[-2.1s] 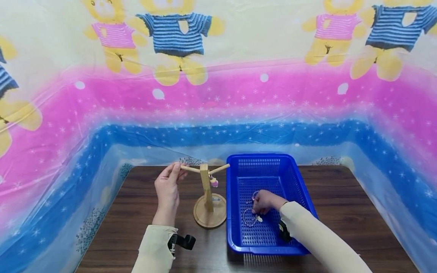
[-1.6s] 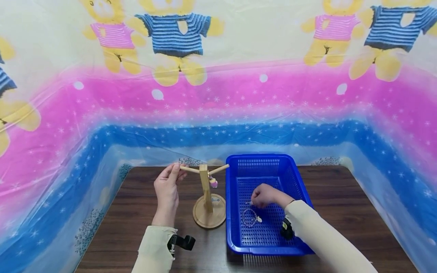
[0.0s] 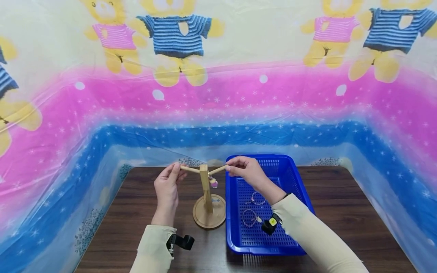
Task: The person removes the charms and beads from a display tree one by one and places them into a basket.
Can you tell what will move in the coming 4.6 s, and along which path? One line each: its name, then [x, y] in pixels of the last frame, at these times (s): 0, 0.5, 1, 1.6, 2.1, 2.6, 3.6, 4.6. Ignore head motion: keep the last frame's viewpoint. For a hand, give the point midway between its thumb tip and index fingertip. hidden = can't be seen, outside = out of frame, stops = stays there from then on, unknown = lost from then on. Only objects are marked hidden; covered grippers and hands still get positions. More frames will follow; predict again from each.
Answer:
pink and yellow charm keychain: [213, 181] [213, 181] [213, 181] [213, 181] [217, 185] [212, 188] hidden [206, 189]
left hand: [178, 160] [179, 162] [192, 191] [202, 195] [197, 192] [190, 186] [187, 177] [188, 176]
right hand: [222, 165] [222, 166] [222, 167] [223, 167] [223, 173] [214, 182] [199, 185] [213, 172]

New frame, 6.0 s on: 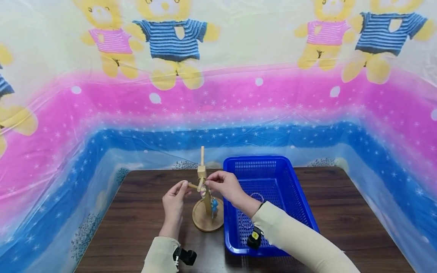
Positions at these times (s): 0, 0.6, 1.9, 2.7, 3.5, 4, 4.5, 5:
pink and yellow charm keychain: [203, 190] [204, 189] [201, 194] [200, 196] [204, 194] [212, 199] [222, 203] [234, 200]
right hand: [203, 180] [203, 180] [201, 185] [199, 188] [203, 185] [211, 190] [222, 194] [232, 190]

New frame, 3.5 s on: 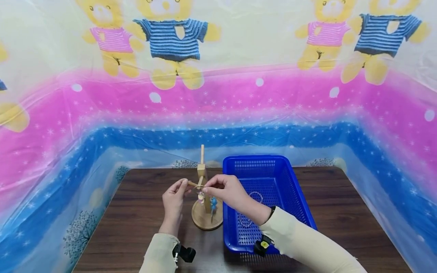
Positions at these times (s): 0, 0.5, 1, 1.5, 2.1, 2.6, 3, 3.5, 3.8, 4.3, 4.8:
pink and yellow charm keychain: [201, 196] [209, 201] [219, 205] [232, 202] [236, 197] [238, 198] [240, 199] [239, 201] [238, 200] [239, 199] [241, 198]
right hand: [201, 187] [208, 191] [219, 196] [230, 192] [233, 188] [235, 189] [237, 191] [236, 193] [235, 191] [236, 188] [239, 189]

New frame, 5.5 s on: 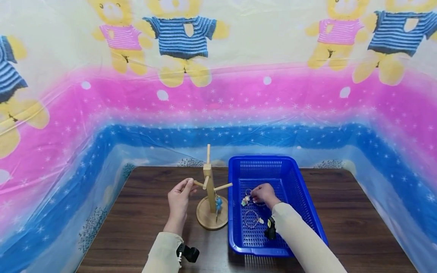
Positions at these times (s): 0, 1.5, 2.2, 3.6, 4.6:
blue charm keychain: [218, 203] [218, 203] [218, 203] [218, 205] [214, 211]
left hand: [191, 176] [190, 176] [191, 177] [192, 174] [201, 166]
right hand: [246, 192] [247, 188] [233, 180] [225, 187] [211, 200]

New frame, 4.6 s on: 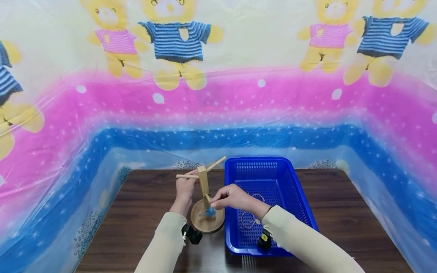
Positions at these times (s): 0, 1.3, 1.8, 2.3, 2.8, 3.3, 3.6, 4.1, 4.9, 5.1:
left hand: [197, 168] [180, 166] [183, 166] stops

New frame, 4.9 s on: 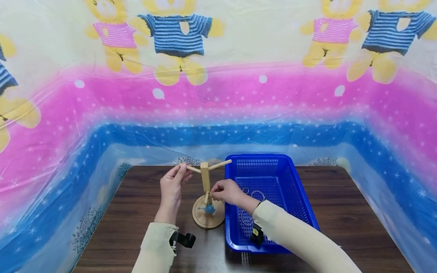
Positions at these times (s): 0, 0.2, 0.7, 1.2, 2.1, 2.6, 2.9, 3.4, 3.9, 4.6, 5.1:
blue charm keychain: [210, 209] [209, 210] [207, 213] [207, 217] [207, 218] [213, 217] [220, 208] [228, 202] [239, 186] [242, 182] [244, 182]
right hand: [208, 192] [207, 192] [206, 196] [205, 199] [205, 200] [212, 198] [219, 191] [229, 182] [237, 170] [241, 168] [243, 168]

